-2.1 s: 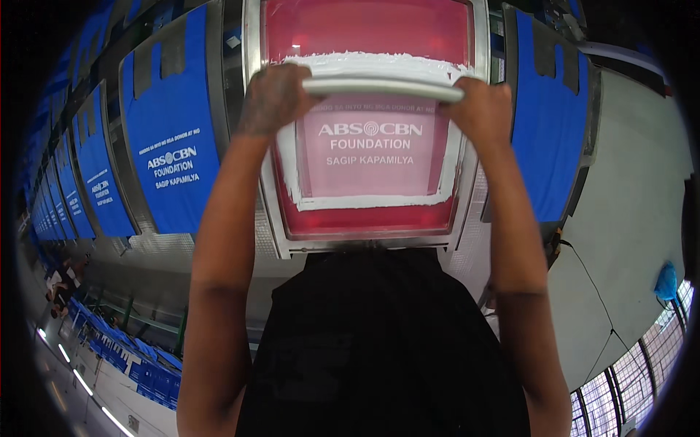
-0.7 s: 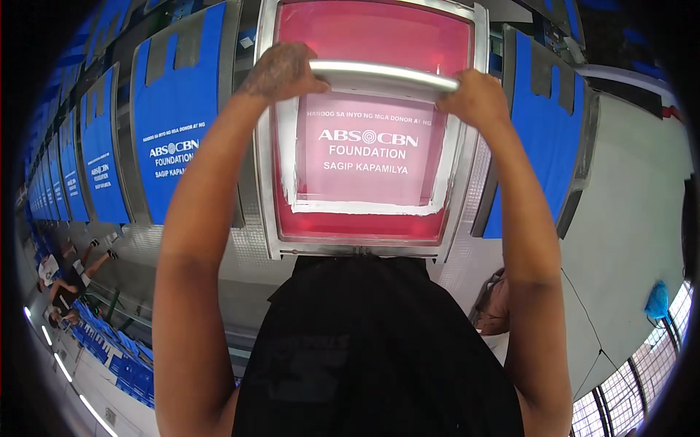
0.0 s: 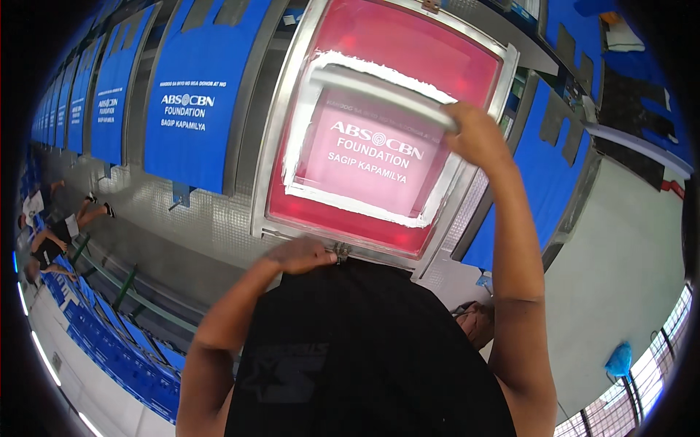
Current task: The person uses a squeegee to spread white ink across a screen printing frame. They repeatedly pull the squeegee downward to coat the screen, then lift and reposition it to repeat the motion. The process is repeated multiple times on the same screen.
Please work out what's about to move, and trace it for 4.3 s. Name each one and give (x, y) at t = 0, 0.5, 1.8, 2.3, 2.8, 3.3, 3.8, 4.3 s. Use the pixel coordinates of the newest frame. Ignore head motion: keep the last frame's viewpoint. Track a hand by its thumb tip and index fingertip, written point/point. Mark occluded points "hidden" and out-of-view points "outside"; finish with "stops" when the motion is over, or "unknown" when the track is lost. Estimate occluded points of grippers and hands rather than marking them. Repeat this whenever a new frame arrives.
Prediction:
metal squeegee: (388, 98) (395, 69) (486, 185) (544, 253) (551, 236) (549, 231) (526, 189) (493, 269)
red screen printing frame: (383, 126) (375, 140) (399, 152) (502, 212) (514, 211) (519, 205) (509, 201) (509, 206)
left hand: (333, 254)/(324, 258) (344, 261)/(336, 271) (288, 212)/(279, 216) (414, 241)/(400, 230) (417, 247)/(403, 250) (436, 250)/(419, 241) (456, 293)/(448, 291) (457, 294)/(449, 296)
right hand: (454, 126)/(450, 104) (435, 97)/(439, 84) (494, 200)/(480, 198) (549, 268)/(539, 261) (554, 249)/(544, 244) (553, 245)/(543, 240) (543, 209)/(545, 198) (518, 283)/(515, 270)

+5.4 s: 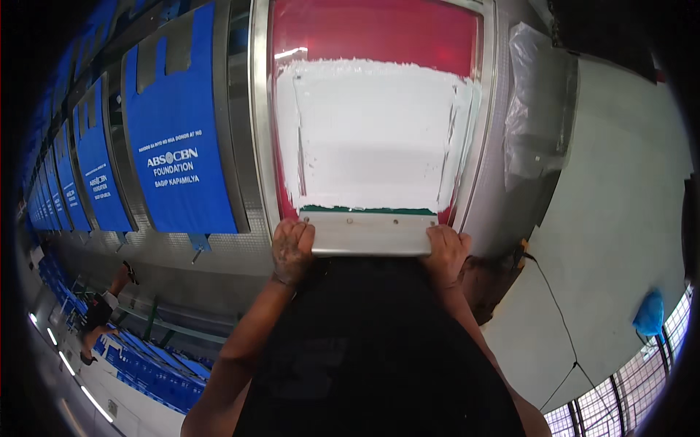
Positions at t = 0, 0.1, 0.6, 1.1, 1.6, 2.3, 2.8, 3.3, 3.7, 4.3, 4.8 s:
metal squeegee: (370, 233) (372, 180) (374, 228) (379, 150) (386, 92) (369, 67) (362, 59) (368, 220) (370, 110) (367, 33) (377, 36)
red screen printing frame: (374, 120) (374, 120) (374, 120) (374, 120) (374, 120) (374, 120) (366, 124) (368, 133) (369, 127) (372, 117) (372, 118)
left hand: (309, 221)/(309, 216) (307, 180)/(306, 171) (306, 223)/(309, 216) (309, 151)/(302, 138) (320, 94)/(310, 80) (344, 195)/(336, 197) (373, 256)/(364, 268) (376, 252)/(368, 260) (373, 250)/(364, 257) (370, 257)/(359, 268) (262, 185)/(259, 189)
right hand: (430, 229)/(434, 218) (438, 192)/(444, 180) (437, 226)/(437, 216) (449, 158)/(459, 148) (454, 109)/(462, 99) (436, 84)/(444, 61) (414, 76)/(409, 60) (407, 232)/(397, 221) (423, 132)/(414, 116) (374, 35)/(397, 9) (477, 179)/(460, 186)

